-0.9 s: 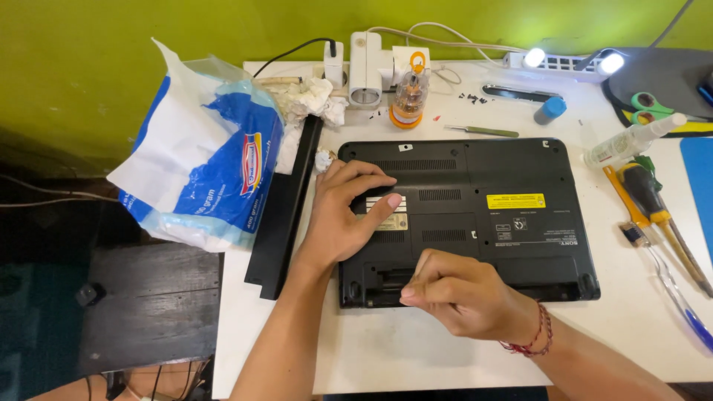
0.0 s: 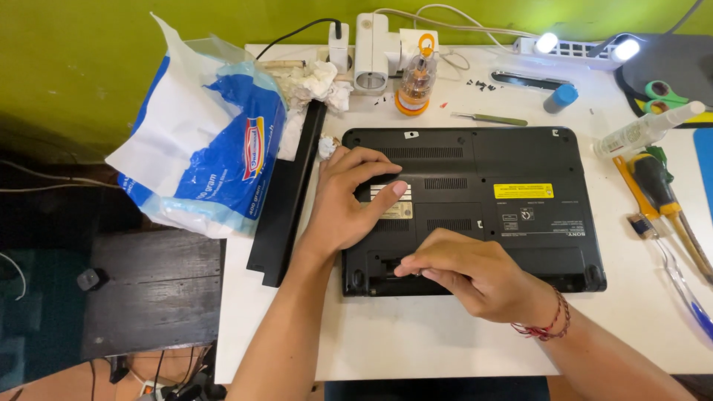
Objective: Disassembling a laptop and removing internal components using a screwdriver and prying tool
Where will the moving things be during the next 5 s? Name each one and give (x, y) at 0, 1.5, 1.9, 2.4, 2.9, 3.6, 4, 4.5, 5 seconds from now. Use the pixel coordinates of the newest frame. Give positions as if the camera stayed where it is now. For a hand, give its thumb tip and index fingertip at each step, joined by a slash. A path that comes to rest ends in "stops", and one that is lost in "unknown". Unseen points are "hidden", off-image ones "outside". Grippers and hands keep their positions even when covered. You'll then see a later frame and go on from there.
small metal precision screwdriver: (401, 265) (413, 281) (414, 279) (414, 272) (413, 272) (411, 275) (416, 273) (412, 281) (413, 274)
left hand: (403, 184)/(401, 171) (410, 297)/(374, 228) (408, 299)/(373, 228) (395, 288)/(379, 231) (393, 283)/(377, 227) stops
right hand: (424, 268)/(405, 262) (412, 289)/(421, 281) (415, 284)/(413, 278) (415, 281)/(420, 273) (418, 277)/(414, 269) (415, 283)/(414, 276) (416, 281)/(426, 272) (413, 282)/(410, 281) (416, 276)/(412, 272)

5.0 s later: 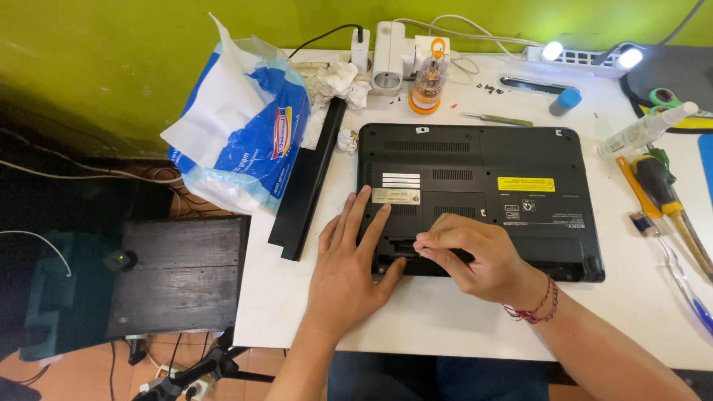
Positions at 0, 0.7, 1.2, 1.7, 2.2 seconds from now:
small metal precision screwdriver: (419, 245) (420, 250) (545, 168) (552, 234) (533, 247)
left hand: (401, 261)/(389, 206) (402, 261)/(389, 207) (406, 260)/(390, 206) (430, 275)/(424, 260) (427, 273)/(424, 255)
right hand: (422, 247)/(418, 242) (421, 252)/(417, 248) (549, 159)/(574, 147) (552, 234)/(567, 214) (535, 247)/(549, 236)

